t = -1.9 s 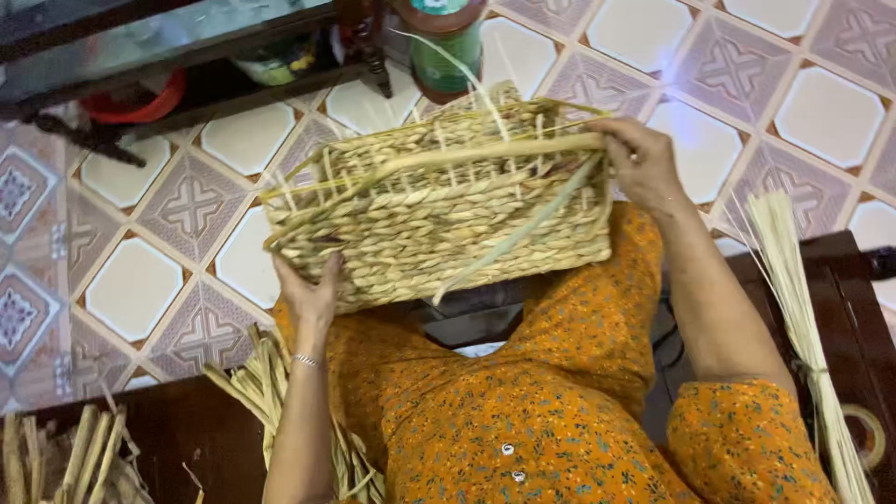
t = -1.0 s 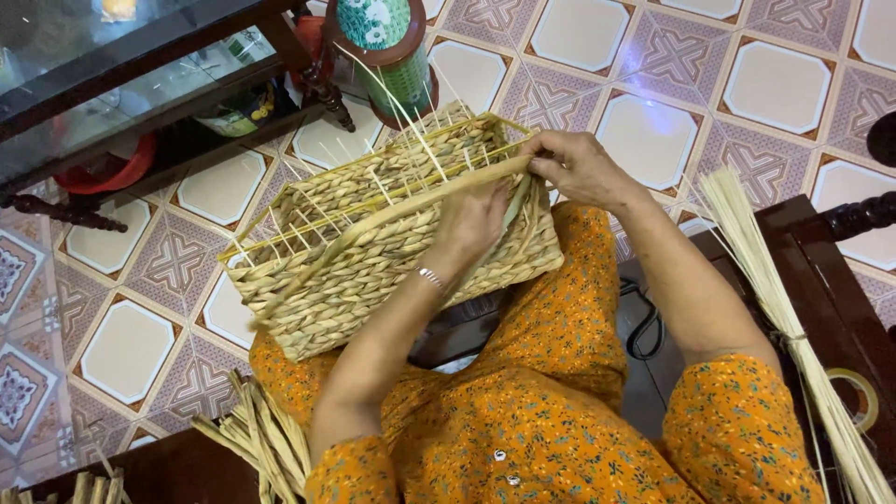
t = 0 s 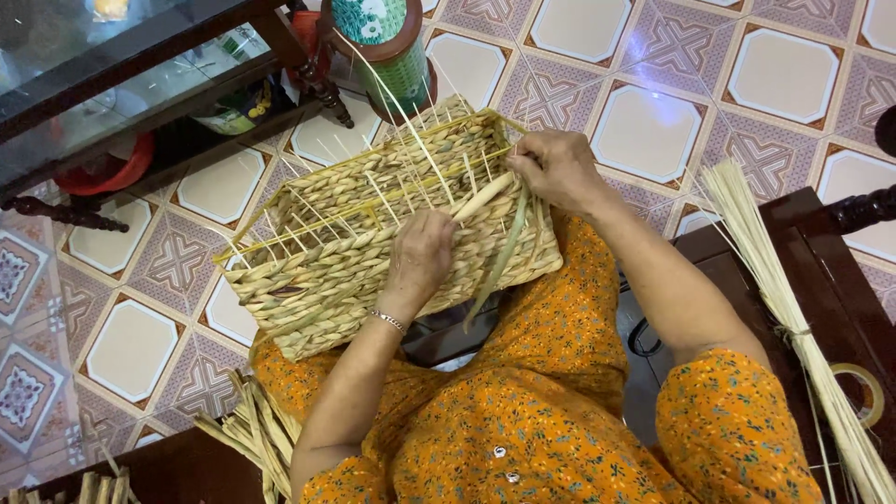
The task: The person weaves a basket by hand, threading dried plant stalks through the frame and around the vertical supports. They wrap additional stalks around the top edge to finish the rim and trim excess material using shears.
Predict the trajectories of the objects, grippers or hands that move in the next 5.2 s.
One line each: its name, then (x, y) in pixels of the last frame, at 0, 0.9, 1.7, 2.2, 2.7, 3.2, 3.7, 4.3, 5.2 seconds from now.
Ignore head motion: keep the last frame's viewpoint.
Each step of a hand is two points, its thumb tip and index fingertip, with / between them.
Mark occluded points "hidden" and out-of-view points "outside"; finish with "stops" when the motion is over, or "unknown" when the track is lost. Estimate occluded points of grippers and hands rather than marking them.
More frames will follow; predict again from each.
woven rectangular basket: (392, 231) (392, 229) (391, 231) (391, 233) (396, 229) (392, 229) (382, 246) (410, 228) (381, 244)
long thick dried stalk: (455, 217) (440, 212) (387, 253) (389, 270) (466, 314) (470, 269) (466, 290) (477, 286) (463, 288)
short greenish dried stalk: (501, 259) (454, 185) (406, 187) (423, 132) (407, 202) (468, 204) (443, 239) (457, 220) hidden
left hand: (454, 226)/(447, 229) (421, 191)/(418, 189) (472, 212)/(472, 193) (486, 186)/(483, 203) (512, 223)/(511, 205) (457, 216)/(452, 219) (242, 313)/(242, 311) (281, 395)/(261, 399) (491, 204)/(480, 196)
right hand: (507, 161)/(513, 162) (541, 182)/(494, 175) (524, 199)/(503, 171) (521, 173)/(513, 165) (495, 172)/(496, 168) (504, 170)/(510, 179) (514, 168)/(513, 165) (514, 160)/(514, 154) (517, 200)/(522, 201)

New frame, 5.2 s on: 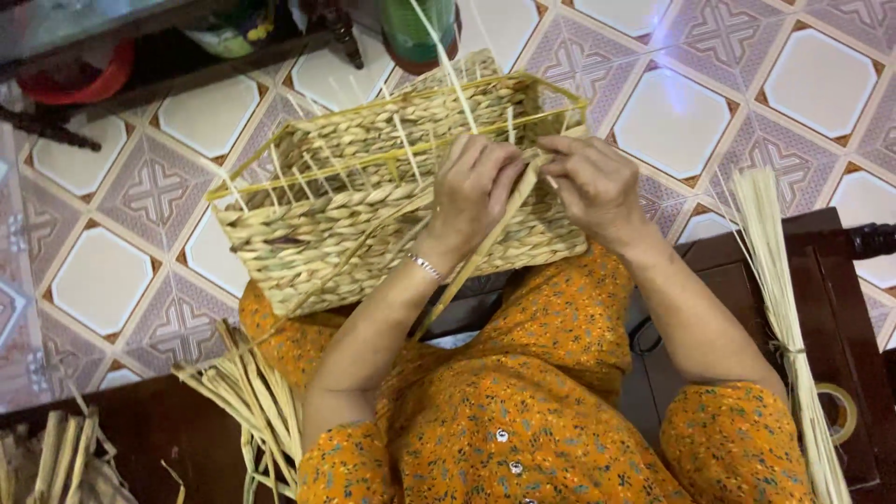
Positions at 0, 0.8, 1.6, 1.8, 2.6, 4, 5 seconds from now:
woven rectangular basket: (399, 196) (415, 196) stops
long thin white strip: (441, 53) (441, 53) (441, 53) (441, 53) (441, 53) (364, 75) (412, 32)
long thick dried stalk: (479, 252) (448, 264) (403, 168) (392, 213) (384, 216) (496, 178) hidden
short greenish dried stalk: hidden hidden hidden hidden (492, 207) (471, 68) (420, 129)
thin tan dried stalk: (357, 252) (362, 273) (308, 338) (311, 350) (316, 346) (393, 253) (419, 260)
left hand: (523, 166)/(514, 156) (499, 211)/(504, 187) (519, 180)/(520, 176) (512, 193)/(510, 168) (496, 240)/(468, 223) (470, 168)/(463, 166) (486, 191)/(496, 167)
right hand: (547, 166)/(554, 167) (519, 137)/(520, 133) (525, 139)/(524, 137) (517, 151)/(508, 151) (499, 137)/(506, 137) (508, 142)/(506, 136) (484, 148)/(495, 146)

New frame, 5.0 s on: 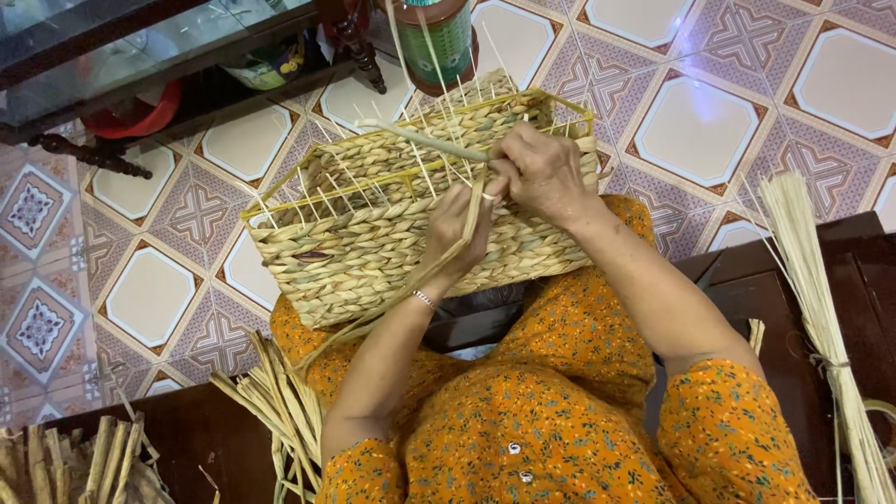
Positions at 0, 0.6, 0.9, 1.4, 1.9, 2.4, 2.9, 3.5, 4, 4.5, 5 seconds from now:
woven rectangular basket: (423, 207) (424, 204) (423, 203) (427, 199) (425, 199) (429, 202) (431, 206) (441, 197) (447, 188) (445, 182) (441, 181)
black-handled shears: (678, 342) (678, 342) (678, 342) (678, 342) (678, 342) (678, 342) (678, 342) (678, 342) (678, 342) (765, 277) (726, 273)
long thin white strip: (399, 56) (436, 151) (254, 105) (267, 128) (320, 288) (373, 176) (373, 176) (373, 176) (518, 73) (522, 36) (517, 48)
long thick dried stalk: hidden hidden (489, 217) (449, 278) (461, 256) (458, 271) (458, 267) (474, 232) stops
short greenish dried stalk: (427, 141) (430, 145) (434, 143) (442, 140) (442, 171) (443, 199) (446, 187) (489, 168) hidden hidden hidden
thin tan dried stalk: (427, 269) (404, 215) (413, 201) (276, 148) (336, 223) (324, 222) (341, 229) (337, 237) hidden hidden hidden
left hand: (493, 200)/(501, 176) (484, 195)/(497, 153) (464, 173)/(488, 125) (340, 139)/(296, 100) (460, 179)/(464, 158) (364, 239)/(376, 223) (311, 247)/(272, 199) (479, 201)/(472, 182) (512, 130)/(505, 126) (505, 105)/(495, 95) (508, 113)/(499, 104)
right hand: (491, 158)/(501, 156) (505, 171)/(507, 173) (497, 179)/(505, 175) (497, 173)/(506, 177) (504, 172)/(508, 168) (505, 155)/(512, 161) (514, 141)/(516, 147) (606, 128)/(602, 108) (704, 320)/(706, 310) (658, 290)/(670, 288) (645, 276)/(665, 272)

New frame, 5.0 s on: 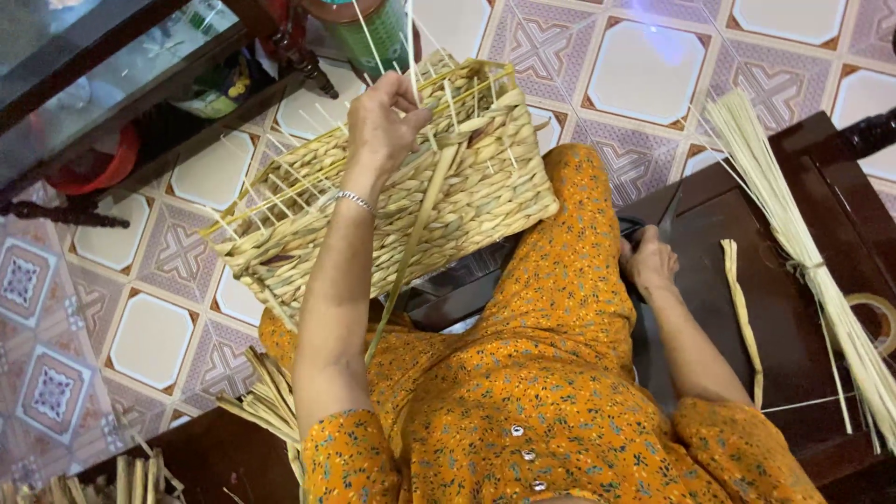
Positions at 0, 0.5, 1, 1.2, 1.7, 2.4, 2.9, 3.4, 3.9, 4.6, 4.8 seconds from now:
woven rectangular basket: (385, 189) (383, 187) (383, 181) (376, 182) (373, 186) (364, 195) (363, 202) (360, 203) (360, 203) (383, 189) (378, 190)
black-handled shears: (655, 231) (655, 226) (664, 235) (659, 233) (656, 238) (600, 196) (426, 158) (432, 158) (514, 116) (759, 262) (745, 273)
long thin white strip: (410, 49) (405, 59) (397, 72) (397, 72) (381, 47) (364, 31) (356, 20) (334, 24) (587, 95) (810, 157) (779, 178)
long thick dried stalk: (417, 235) (417, 235) (309, 218) (293, 216) (393, 220) (393, 220) (393, 220) (393, 220) (393, 220) (431, 181) (420, 189)
left hand: (428, 112)/(416, 105) (424, 97)/(406, 74) (409, 162)/(423, 142) (403, 163)/(421, 148) (406, 89)/(397, 98) (392, 65)/(388, 51) (400, 74)/(394, 70) (381, 58)/(381, 69) (509, 184)/(512, 190) (422, 201)/(397, 170) (417, 226)/(397, 192)
right hand: (618, 242)/(638, 234) (625, 234)/(651, 235) (639, 254)/(669, 242) (636, 263)/(674, 249) (657, 268)/(676, 261) (610, 227)/(633, 179) (506, 194)/(492, 136) (504, 182)/(494, 135) (522, 147)/(543, 106) (750, 279)/(778, 260) (737, 287)/(765, 272)

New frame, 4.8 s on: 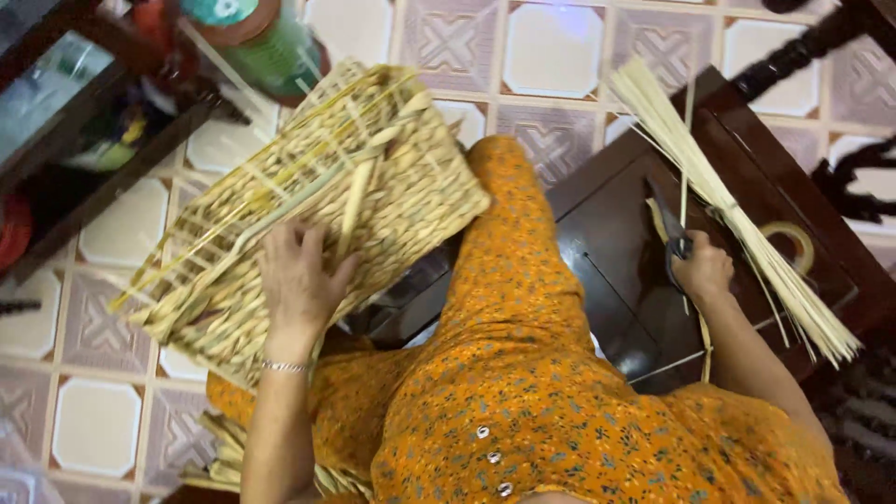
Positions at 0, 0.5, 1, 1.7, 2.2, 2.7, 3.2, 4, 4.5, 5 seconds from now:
woven rectangular basket: (308, 224) (317, 214) (309, 236) (323, 236) (317, 234) (320, 229) (321, 229) (324, 232) (319, 234) (332, 228)
black-handled shears: (675, 238) (660, 234) (641, 233) stops
long thin white strip: (687, 147) (682, 174) (658, 174) stops
long thick dried stalk: (350, 217) (318, 235) (276, 272) (166, 305) (240, 290) (321, 259) (234, 308) (229, 264) (240, 317) (336, 305)
thin tan dried stalk: (97, 360) (97, 360) (97, 360) (234, 306) (312, 276) (316, 274) (322, 257) hidden hidden (262, 281)
left hand: (354, 255)/(325, 226) (309, 265)/(300, 235) (278, 287)/(264, 274) (334, 165)/(326, 188) (353, 231)/(346, 223) (318, 263)/(319, 268) (357, 269)/(350, 281) (321, 198)/(327, 204) (333, 227)/(318, 211) (306, 263)/(312, 271)
right hand: (671, 252)/(692, 233) (650, 258)/(678, 230) (367, 216)/(329, 198) (362, 191)/(355, 185) (342, 187)/(336, 194) (331, 182)/(346, 184) (318, 204)/(311, 198) (329, 208)/(324, 201) (331, 202)/(339, 206) (316, 201)/(311, 196)

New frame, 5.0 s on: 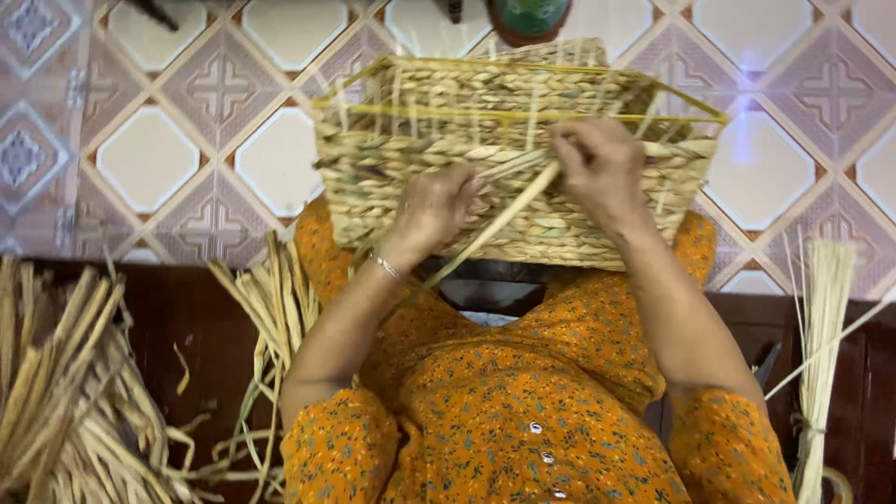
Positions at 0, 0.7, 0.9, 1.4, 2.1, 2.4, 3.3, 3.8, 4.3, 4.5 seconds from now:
woven rectangular basket: (511, 165) (488, 172) (499, 164) (514, 164) stops
long thick dried stalk: (490, 231) (480, 247) (483, 245) (479, 239) (534, 192) (511, 201) (411, 47) (371, 154) (454, 176) (415, 198)
thin tan dried stalk: (504, 171) (422, 226) (432, 219) (446, 208) (484, 182) (497, 173) hidden hidden hidden hidden
golden dried stalk: hidden hidden hidden (256, 201) (403, 172) (409, 168) (387, 231) (471, 211) (485, 198) (476, 210)
left hand: (477, 177)/(471, 187) (277, 251)/(266, 254) (281, 236)/(274, 235) (417, 141)/(411, 140) (545, 176)/(544, 163) (492, 218)/(487, 213) (531, 153)/(531, 155) (471, 163)/(466, 137) (451, 194)/(455, 169) (472, 242)/(456, 207)
right hand: (555, 138)/(555, 131) (567, 136)/(564, 131) (575, 142)/(570, 137) (564, 146)/(566, 141) (562, 141)/(572, 134) (555, 127)/(560, 110) (560, 148)/(553, 141) (535, 160)/(543, 161) (524, 128)/(541, 138) (523, 132)/(525, 139)

